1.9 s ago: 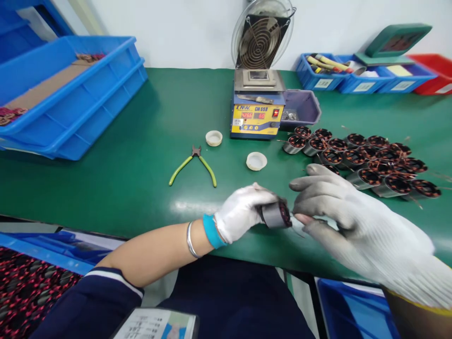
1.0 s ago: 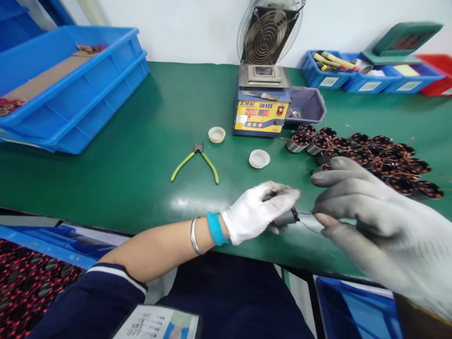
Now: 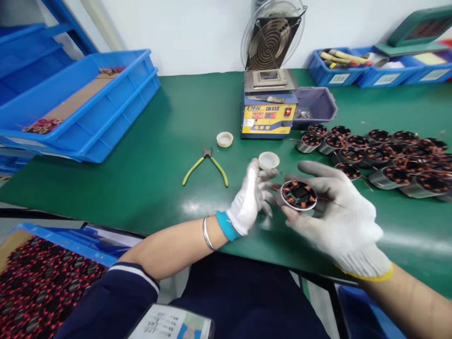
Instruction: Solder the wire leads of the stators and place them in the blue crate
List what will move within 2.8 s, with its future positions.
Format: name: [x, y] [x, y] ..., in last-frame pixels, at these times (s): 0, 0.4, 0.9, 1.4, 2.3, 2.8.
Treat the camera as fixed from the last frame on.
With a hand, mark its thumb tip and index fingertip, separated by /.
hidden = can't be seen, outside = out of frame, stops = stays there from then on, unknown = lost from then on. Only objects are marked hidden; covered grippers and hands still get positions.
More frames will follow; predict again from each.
copper-wound stator in metal shell: [298, 198] [305, 197] [308, 189] [301, 172] [288, 159] [289, 155]
left hand: [251, 157]/[278, 175] [258, 155]/[262, 169] [263, 165]/[270, 183] [282, 178]/[275, 184] [313, 216]/[295, 222] [321, 233]/[304, 229]
right hand: [278, 203]/[288, 186] [287, 201]/[299, 182] [291, 195]/[301, 178] [285, 179]/[294, 160] [277, 168]/[284, 152] [286, 160]/[287, 145]

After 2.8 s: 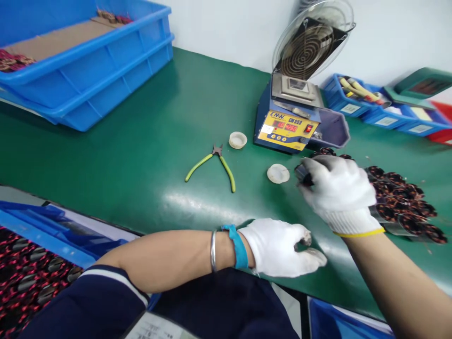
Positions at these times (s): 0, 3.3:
copper-wound stator in metal shell: [304, 173] outside
left hand: [334, 263]/[308, 252] [318, 266]/[303, 244]
right hand: [300, 177]/[303, 162] outside

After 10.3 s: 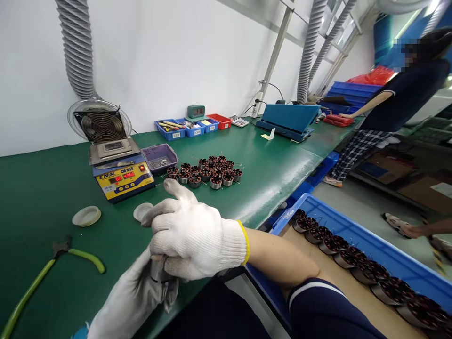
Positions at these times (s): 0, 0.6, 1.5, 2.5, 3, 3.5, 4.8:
copper-wound stator in metal shell: [161, 267] [152, 257] [147, 277] [134, 288] [137, 270] [160, 251] [150, 200]
left hand: [160, 258]/[169, 246] [141, 254]/[135, 243] [147, 250]/[158, 254] [120, 230]/[127, 255] [133, 226]/[142, 242] [155, 242]/[165, 239] [176, 247]/[174, 247]
right hand: [157, 262]/[159, 254] [163, 251]/[164, 244] [162, 243]/[164, 245] [148, 263]/[140, 272] [149, 257]/[142, 261] [170, 234]/[167, 212] [149, 205]/[146, 195]

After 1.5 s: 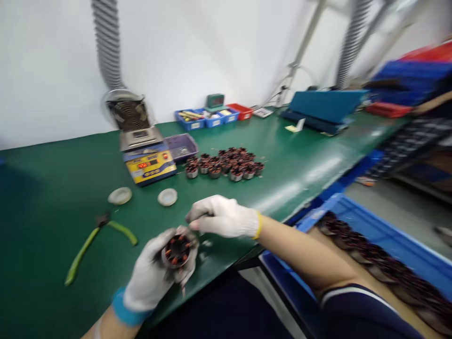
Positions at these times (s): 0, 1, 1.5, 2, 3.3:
copper-wound stator in metal shell: [178, 252] [171, 260] [172, 245] [188, 232] [176, 185]
left hand: [178, 229]/[187, 234] [153, 208]/[159, 231] [163, 207]/[172, 221] [185, 223]/[192, 221] [202, 230]/[199, 230]
right hand: [192, 224]/[192, 226] [182, 240]/[176, 247] [182, 235]/[177, 238] [197, 217]/[194, 197] [175, 189]/[172, 180]

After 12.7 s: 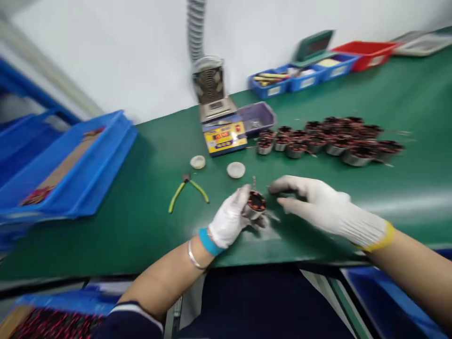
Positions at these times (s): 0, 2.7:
copper-wound stator in metal shell: [255, 204] [254, 223]
right hand: [276, 197]/[264, 188] [281, 182]/[279, 184]

